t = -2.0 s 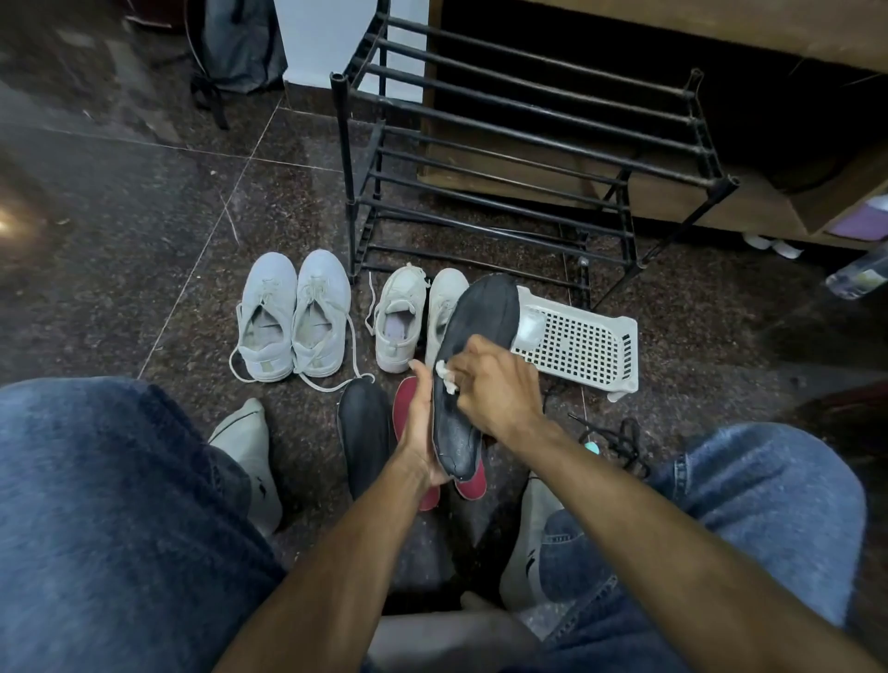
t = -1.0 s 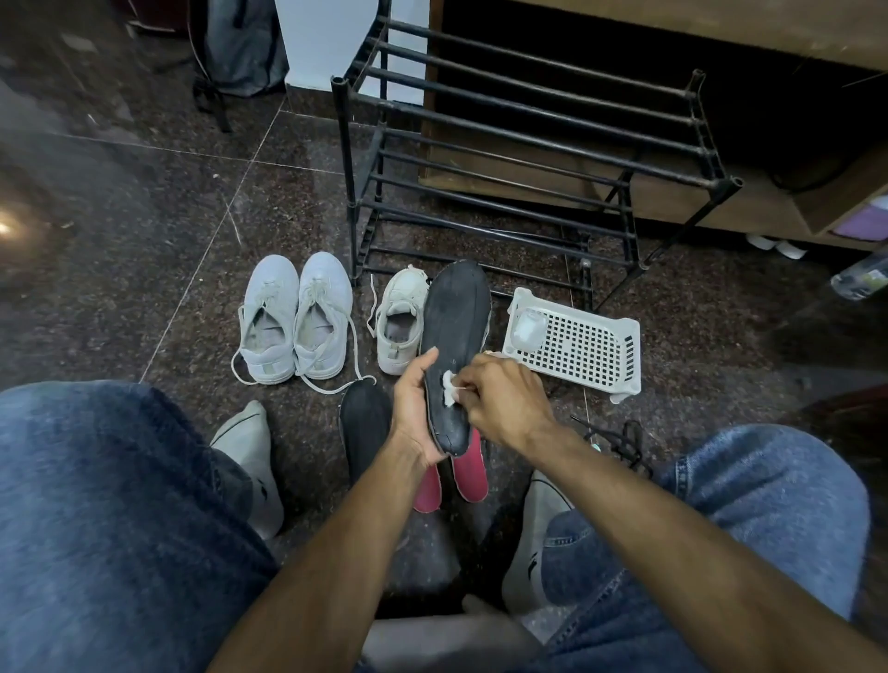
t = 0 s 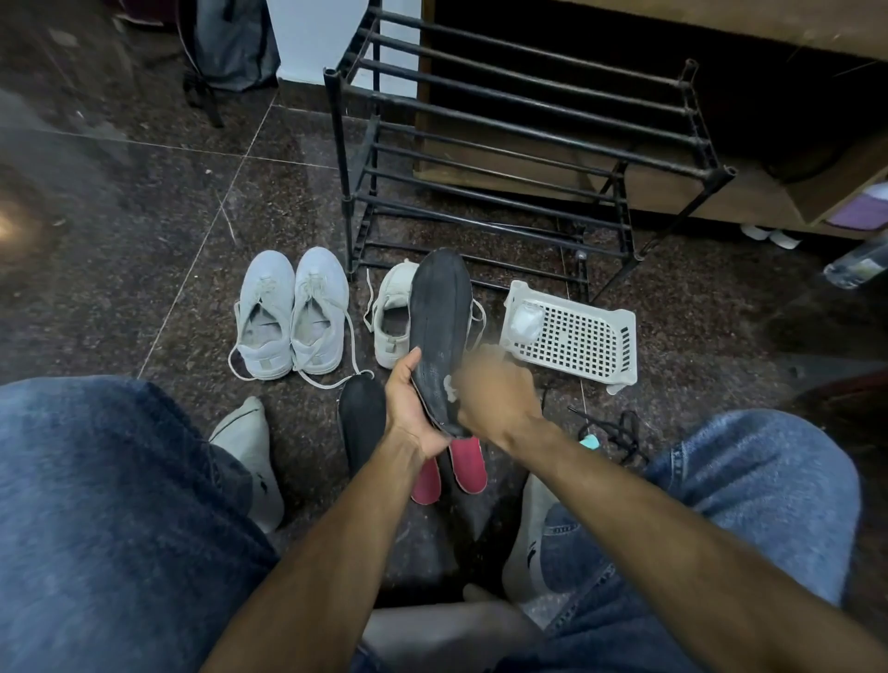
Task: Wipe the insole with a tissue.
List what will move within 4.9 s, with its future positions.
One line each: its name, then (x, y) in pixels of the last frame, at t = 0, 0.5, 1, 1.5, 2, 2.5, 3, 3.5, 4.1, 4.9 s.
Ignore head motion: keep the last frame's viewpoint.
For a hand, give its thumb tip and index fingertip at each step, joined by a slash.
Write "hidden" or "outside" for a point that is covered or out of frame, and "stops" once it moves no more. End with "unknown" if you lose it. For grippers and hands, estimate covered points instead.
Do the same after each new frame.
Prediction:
black insole: (440, 341) (451, 352) (463, 356) (463, 348) (464, 348) (462, 352) (457, 347) (434, 344) (423, 328) (431, 338)
small crumpled white tissue: (451, 387) (455, 374) (459, 360) (458, 358) (454, 364) (444, 362) (432, 385) (433, 429) (441, 424) (442, 421)
left hand: (425, 350)/(468, 357) (444, 361)/(479, 372) (450, 358)/(491, 369) (448, 357)/(489, 368) (445, 355)/(487, 365) (438, 349)/(491, 362) (432, 348)/(486, 371) (404, 342)/(469, 361) (403, 328)/(462, 338) (406, 339)/(471, 355)
right hand: (465, 398)/(459, 391) (469, 375)/(459, 375) (470, 357)/(456, 356) (468, 355)/(461, 356) (465, 363)/(458, 365) (458, 361)/(446, 362) (444, 382)/(431, 384) (451, 426)/(431, 424) (456, 424)/(446, 422) (461, 422)/(446, 421)

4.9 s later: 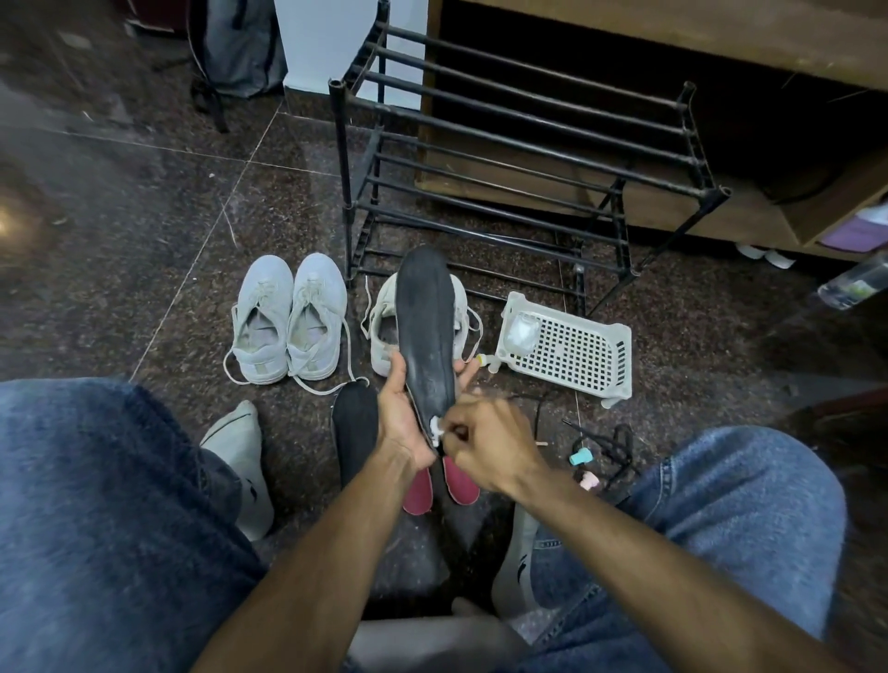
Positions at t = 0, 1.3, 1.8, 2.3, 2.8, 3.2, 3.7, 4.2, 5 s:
black insole: (427, 347) (431, 334) (420, 328) (452, 345) (454, 349) (455, 350) (457, 363) (428, 354) (414, 349)
small crumpled white tissue: (436, 430) (467, 385) (449, 408) (446, 398) (450, 391) (447, 403) (453, 379) (465, 412) (502, 378)
left hand: (402, 348)/(467, 365) (423, 346)/(473, 355) (408, 337)/(470, 345) (431, 355)/(478, 369) (437, 357)/(484, 374) (434, 361)/(482, 377) (440, 371)/(489, 383) (406, 356)/(455, 367) (423, 373)/(431, 370)
right hand: (455, 432)/(440, 430) (471, 390)/(468, 383) (466, 402)/(443, 383) (454, 397)/(449, 392) (457, 384)/(451, 379) (453, 393)/(448, 390) (459, 374)/(453, 370) (465, 411)/(460, 406) (510, 379)/(515, 379)

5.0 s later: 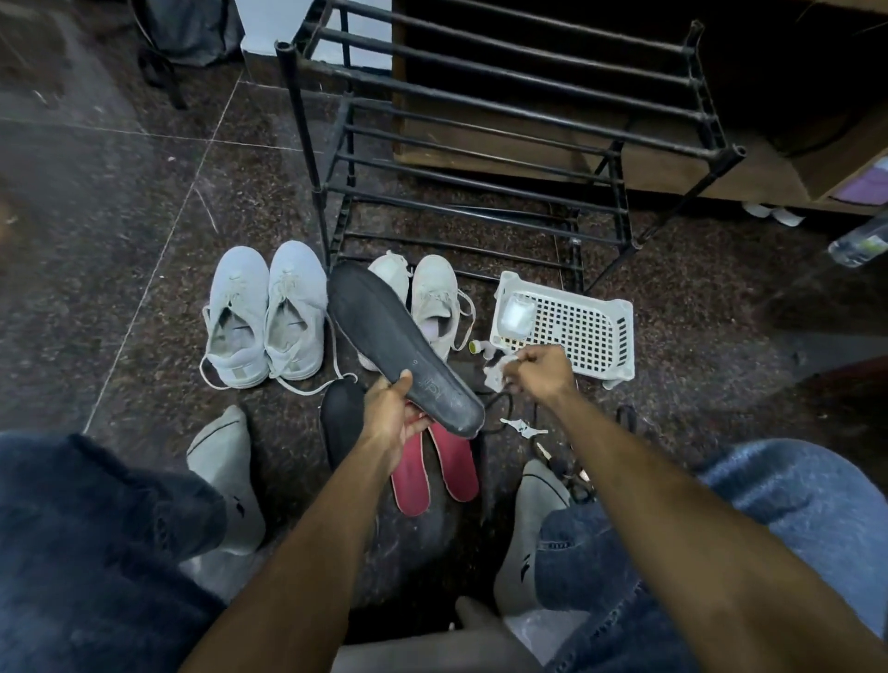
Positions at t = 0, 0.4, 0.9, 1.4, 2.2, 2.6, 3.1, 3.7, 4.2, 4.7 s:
black insole: (400, 348) (428, 336) (429, 345) (428, 343) (421, 339) (405, 332) (375, 331) (420, 361) (430, 355) (426, 352)
small crumpled white tissue: (497, 373) (547, 343) (528, 315) hidden hidden hidden hidden hidden hidden hidden
folded white tissue: hidden hidden hidden (509, 315) (532, 297) (447, 323) (387, 373) (426, 357) (436, 385) (420, 407)
left hand: (410, 375)/(419, 370) (428, 356)/(432, 353) (430, 363)/(432, 366) (428, 361)/(437, 361) (420, 357)/(430, 353) (408, 347)/(413, 337) (368, 339)/(413, 346) (405, 354)/(444, 357) (406, 352)/(461, 359) (400, 348)/(457, 356)
right hand: (505, 374)/(510, 375) (544, 333)/(547, 329) (527, 313)/(528, 310) (511, 304)/(507, 308) (551, 288)/(546, 291) (445, 314)/(446, 294) (392, 400)/(379, 375) (432, 353)/(416, 333) (439, 361)/(423, 363) (414, 378)/(402, 375)

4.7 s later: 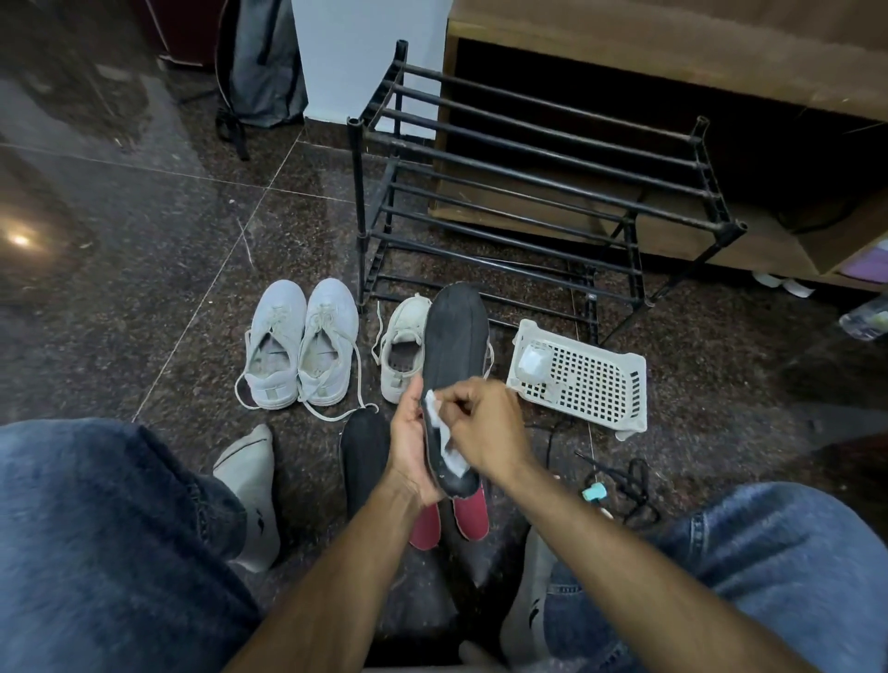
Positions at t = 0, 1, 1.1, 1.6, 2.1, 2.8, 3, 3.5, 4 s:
black insole: (452, 382) (445, 389) (455, 390) (454, 380) (443, 366) (440, 368) (433, 367) (450, 374) (453, 368)
folded white tissue: (444, 432) (426, 448) (436, 447) (467, 458) (463, 439) (460, 433) (449, 464) (460, 422) (466, 415)
left hand: (429, 377)/(480, 387) (420, 376)/(478, 396) (427, 378)/(483, 396) (429, 369)/(493, 388) (418, 360)/(485, 371) (418, 362)/(487, 376) (410, 362)/(476, 371) (425, 368)/(487, 380) (430, 370)/(486, 380)
right hand: (440, 404)/(429, 401) (442, 454)/(424, 452) (453, 448)/(433, 446) (467, 427)/(454, 428) (471, 426)/(458, 427) (468, 424)/(454, 424) (462, 462)/(449, 464) (471, 409)/(455, 411) (475, 401)/(461, 403)

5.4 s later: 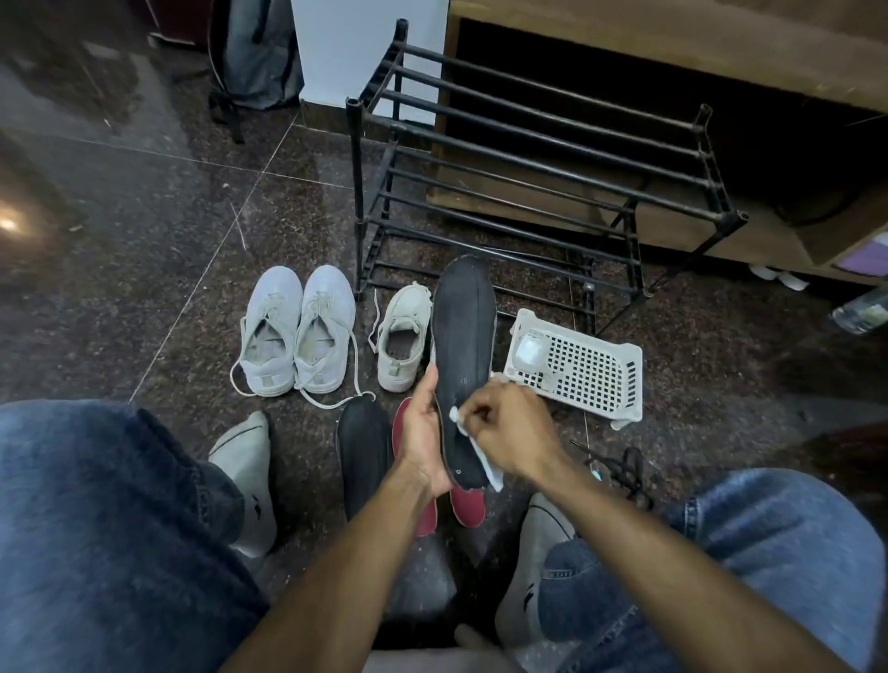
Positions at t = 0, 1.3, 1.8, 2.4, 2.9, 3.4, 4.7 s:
black insole: (462, 370) (450, 365) (460, 371) (455, 360) (445, 362) (477, 386) (448, 471)
folded white tissue: (475, 444) (439, 420) (444, 409) (445, 361) (433, 379) (469, 333) (412, 364)
left hand: (442, 367)/(497, 382) (431, 359)/(488, 382) (450, 361)/(486, 371) (431, 365)/(474, 372) (432, 358)/(459, 373) (442, 379)/(477, 375) (402, 351)/(449, 339)
right hand: (470, 414)/(457, 420) (468, 462)/(451, 450) (468, 462)/(445, 448) (423, 425)/(440, 364) (406, 458)/(423, 380) (441, 365)/(464, 331) (383, 425)/(411, 366)

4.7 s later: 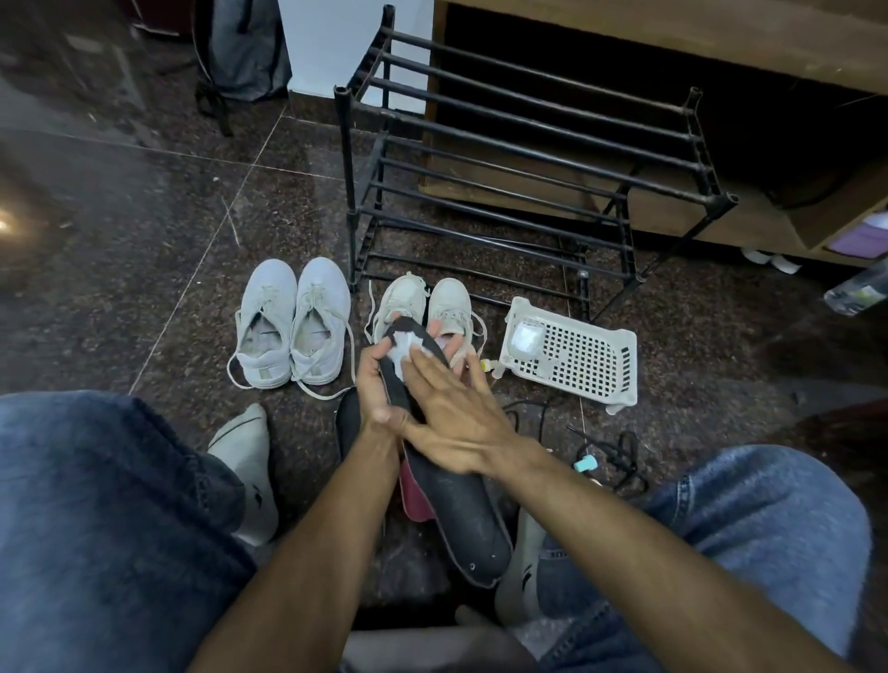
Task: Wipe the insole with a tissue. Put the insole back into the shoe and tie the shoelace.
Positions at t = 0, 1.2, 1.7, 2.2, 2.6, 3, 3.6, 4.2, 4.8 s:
black insole: (444, 455) (352, 386) (336, 450) (309, 476) (311, 470) (306, 445) stops
folded white tissue: (405, 351) (377, 428) (406, 426) (418, 420) (461, 398) (532, 330) (531, 332) (531, 334) (523, 333)
left hand: (395, 338)/(442, 325) (314, 345)/(336, 352) (292, 403)/(278, 426) (300, 416)/(289, 435) (316, 424)/(290, 416) (477, 376)/(487, 367) (494, 388)/(510, 355) (496, 389)/(510, 357) (473, 376)/(493, 354)
right hand: (377, 410)/(405, 353) (397, 477)/(384, 451) (413, 444)/(412, 435) (421, 432)/(421, 425) (469, 410)/(467, 401) (543, 336)/(541, 333) (532, 350)/(534, 344) (547, 334)/(549, 327) (525, 350)/(528, 339)

